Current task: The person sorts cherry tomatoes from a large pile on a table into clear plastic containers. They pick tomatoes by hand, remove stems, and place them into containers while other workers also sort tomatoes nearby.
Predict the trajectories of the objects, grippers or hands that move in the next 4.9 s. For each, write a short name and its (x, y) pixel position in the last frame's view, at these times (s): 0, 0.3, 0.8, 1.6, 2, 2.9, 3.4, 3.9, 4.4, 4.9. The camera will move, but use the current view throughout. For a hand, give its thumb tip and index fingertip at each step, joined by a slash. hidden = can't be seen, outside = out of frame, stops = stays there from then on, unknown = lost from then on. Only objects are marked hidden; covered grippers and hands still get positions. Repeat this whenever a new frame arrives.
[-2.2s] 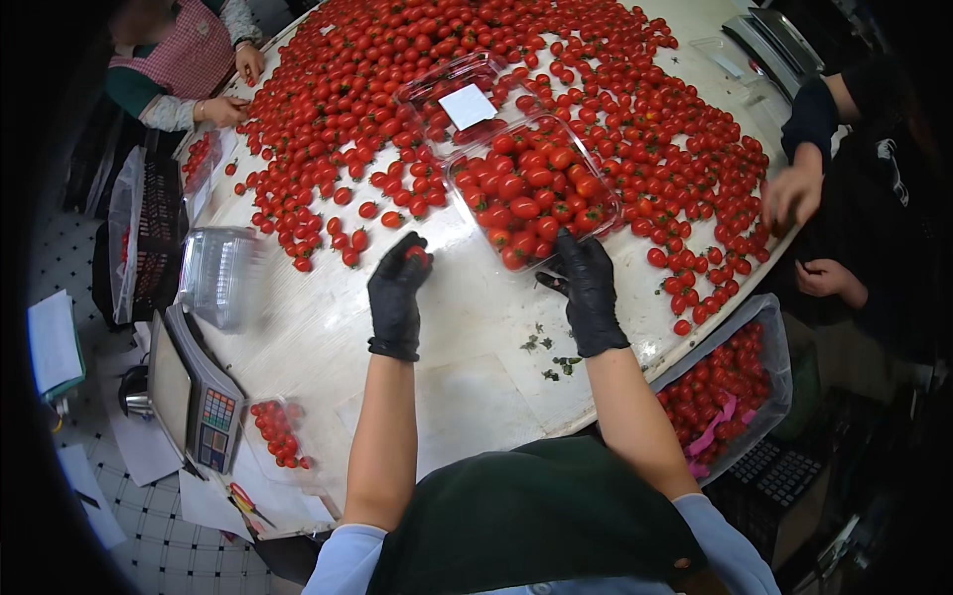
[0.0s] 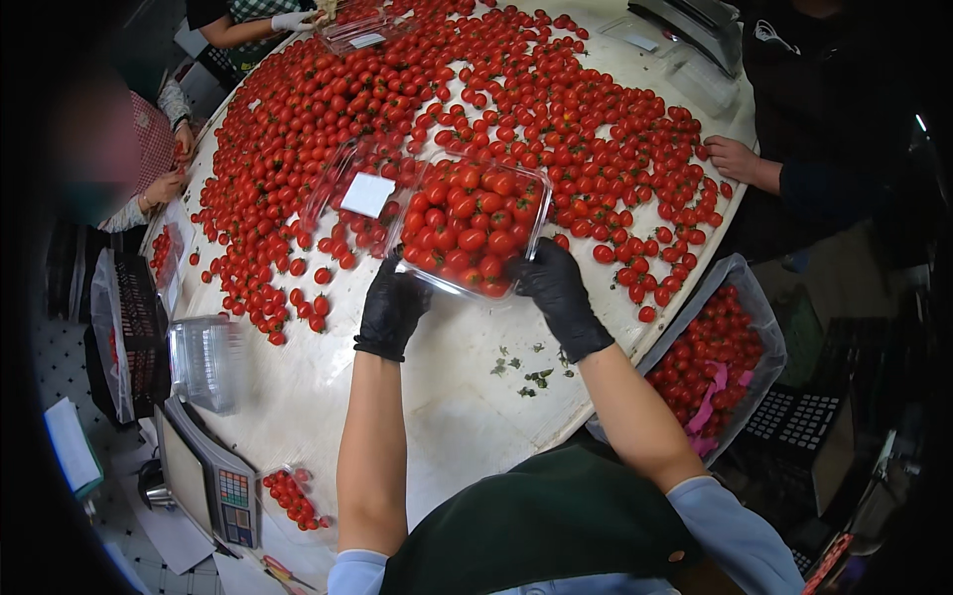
clear clamshell container full of tomatoes: (466, 226) (562, 128) (595, 124) stops
clear clamshell container with white label: (295, 498) (295, 498) (295, 498) (295, 498) (295, 498) (295, 498) (295, 498) (316, 469) (439, 381) (439, 381)
small bunch of cherry tomatoes: hidden hidden hidden (496, 302) (557, 281) hidden hidden hidden hidden hidden
left hand: (413, 271)/(411, 246) (448, 218)/(445, 190) (470, 306)/(460, 289) (518, 313)/(499, 292) (550, 305)/(548, 266) (481, 390)/(481, 368) (320, 508)/(350, 502) (361, 505)/(366, 497) (390, 539)/(377, 537) (416, 436)/(408, 405)
right hand: (508, 257)/(508, 244) (612, 172)/(609, 166) (523, 256)/(523, 233) (603, 170)/(606, 158) (589, 250)/(572, 245) (688, 338)/(685, 316) (624, 337)/(619, 314) (481, 421)/(454, 407) (488, 378)/(458, 354) (495, 372)/(469, 349)

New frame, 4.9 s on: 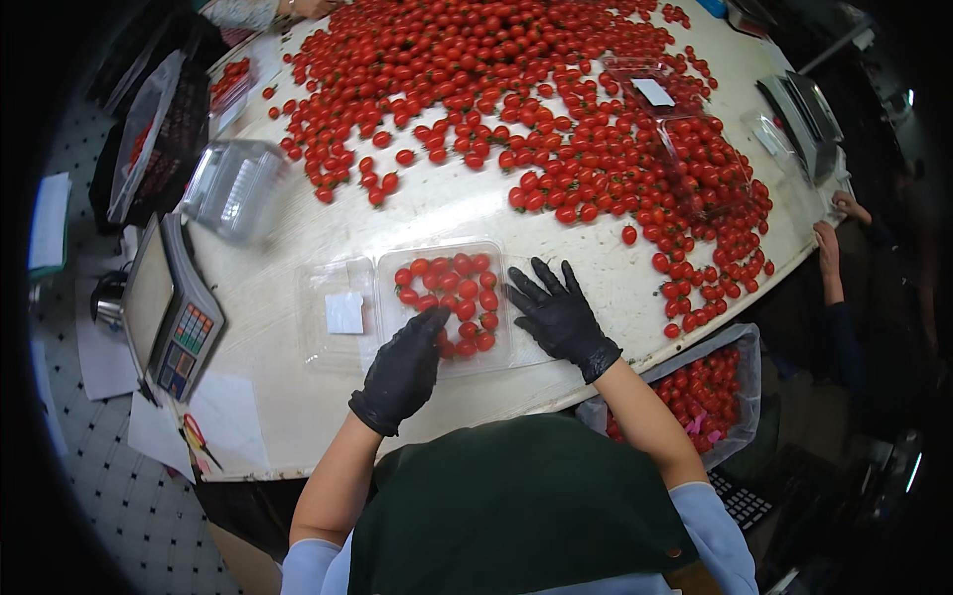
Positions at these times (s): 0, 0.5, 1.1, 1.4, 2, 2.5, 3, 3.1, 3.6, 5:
handful of cherry tomatoes: hidden (554, 207) (495, 274) (478, 323) hidden hidden hidden hidden hidden hidden
red cherry tomato: hidden hidden hidden hidden hidden (573, 253) (539, 262) (541, 269) hidden hidden
left hand: (429, 346)/(441, 311) (538, 221)/(537, 171) (486, 295)/(499, 260) (455, 331)/(468, 302) (550, 251)/(552, 227) (477, 316)/(482, 287) (493, 294)/(488, 269) (501, 297)/(499, 268) (504, 194)/(487, 160) (541, 208)/(548, 162)
right hand: (521, 322)/(510, 290) (586, 204)/(586, 196) (500, 284)/(503, 261) (478, 344)/(478, 308) (668, 373)/(683, 359) (568, 263)/(575, 244) (538, 293)/(537, 257) (543, 291)/(545, 259) (687, 362)/(696, 353) (607, 238)/(624, 209)

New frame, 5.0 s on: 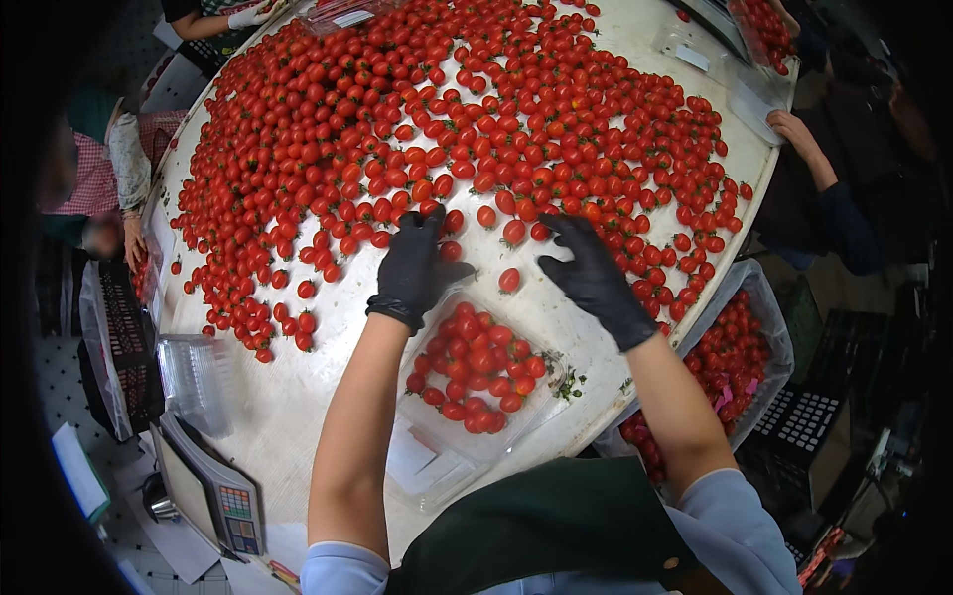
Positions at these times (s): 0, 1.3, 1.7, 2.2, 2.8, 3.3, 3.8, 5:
red cherry tomato: (514, 232) (489, 264) (516, 308) hidden hidden hidden hidden hidden
left hand: (459, 266)/(441, 212) (440, 289)/(446, 275) (454, 233)/(448, 212) (463, 383)/(457, 351) (504, 216)/(509, 189) (549, 271)/(552, 240) (555, 234)/(565, 206) (456, 384)/(460, 362)
right hand: (540, 268)/(545, 224) (497, 288)/(477, 274) (510, 328)/(507, 298) (500, 222)/(510, 202) (694, 357)/(697, 348) (657, 334)/(645, 329) (610, 295)/(622, 264) (572, 350)/(561, 345)

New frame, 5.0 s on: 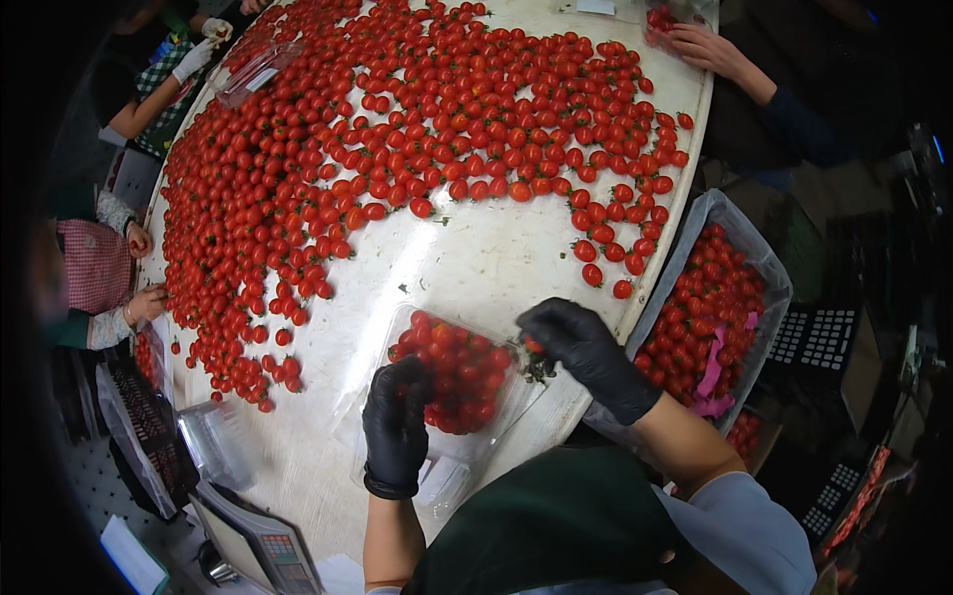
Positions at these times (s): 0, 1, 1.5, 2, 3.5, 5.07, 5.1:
handful of cherry tomatoes: hidden hidden (587, 234) (436, 352) hidden hidden hidden
left hand: (426, 392)/(422, 370) (560, 276)/(566, 258) (562, 235)/(568, 208) (438, 389)/(419, 348) (474, 224)/(447, 172) (393, 408)/(380, 388) (395, 409)/(381, 389)
right hand: (527, 333)/(517, 331) (603, 278)/(607, 242) (602, 240)/(606, 230) (462, 349)/(454, 328) (491, 193)/(497, 175) (513, 306)/(490, 298) (509, 315)/(488, 303)

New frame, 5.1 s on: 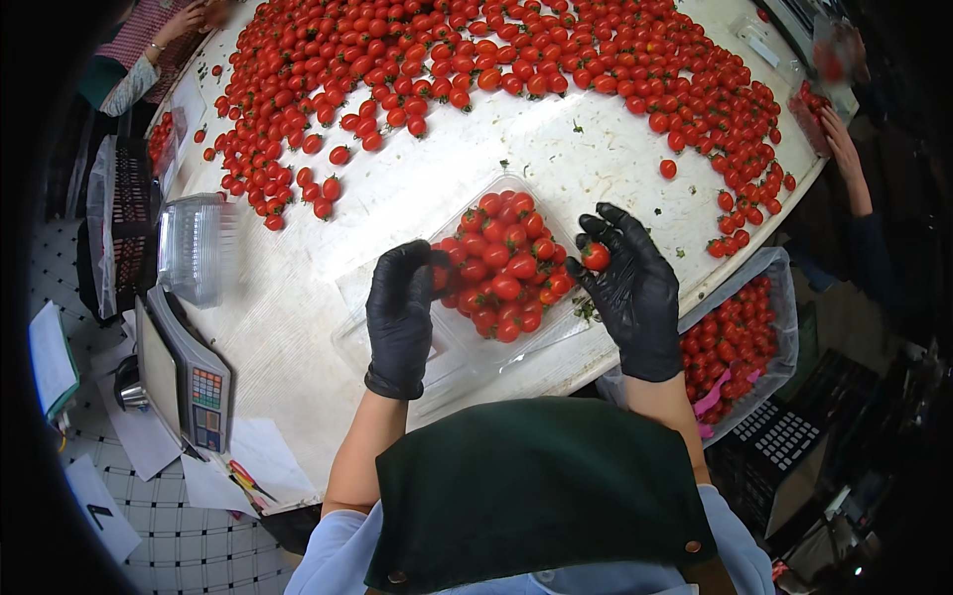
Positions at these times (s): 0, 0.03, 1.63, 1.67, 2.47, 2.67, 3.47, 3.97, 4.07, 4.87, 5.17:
pair of cherry tomatoes: hidden hidden hidden hidden (477, 156) (519, 122) (575, 272) (585, 302) (573, 323) (541, 357) hidden
left hand: (432, 277)/(429, 250) (433, 279)/(429, 252) (446, 131)/(429, 89) (454, 126)/(435, 81) (442, 160)/(434, 122) (438, 135)/(432, 111) (454, 284)/(457, 261) (534, 291)/(528, 255) (562, 348)/(572, 304) (526, 376)/(521, 332) (402, 248)/(381, 214)
right hand: (621, 232)/(600, 215) (613, 238)/(596, 218) (550, 137)/(554, 96) (534, 117)/(538, 73) (489, 169)/(475, 140) (511, 135)/(513, 113) (559, 284)/(568, 255) (584, 306)/(576, 269) (561, 329)/(554, 305) (538, 365)/(530, 332) (727, 356)/(733, 335)

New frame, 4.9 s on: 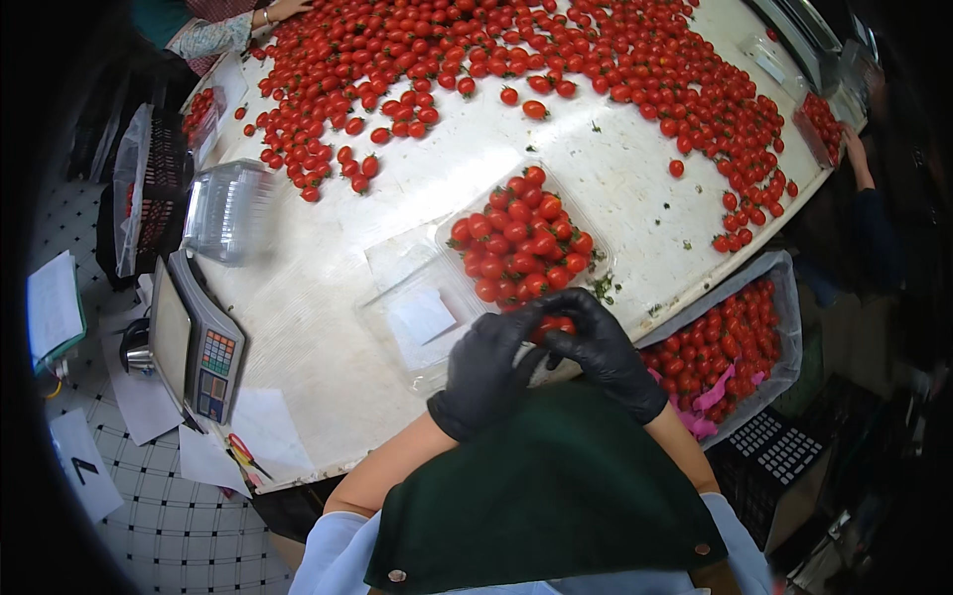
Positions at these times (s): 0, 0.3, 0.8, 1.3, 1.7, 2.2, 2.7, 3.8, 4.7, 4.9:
red cherry tomato: hidden hidden (535, 116) (560, 128) (598, 227) (645, 301) (634, 294) (687, 345) hidden hidden
left hand: (539, 348)/(536, 300) (429, 225)/(413, 192) (447, 132)/(437, 112) (478, 214)/(475, 167) (439, 256)/(436, 225) (264, 283)/(243, 282) (367, 365)/(371, 347) (564, 301)/(565, 268) (523, 262)/(539, 224) (503, 187)/(504, 155)
right hand: (551, 333)/(544, 304) (730, 347)/(736, 327) (636, 233)/(645, 216) (533, 133)/(536, 133) (589, 237)/(578, 206) (639, 306)/(639, 284) (630, 300)/(630, 281) (687, 353)/(689, 334) (702, 247)/(713, 236) (697, 242)/(715, 233)

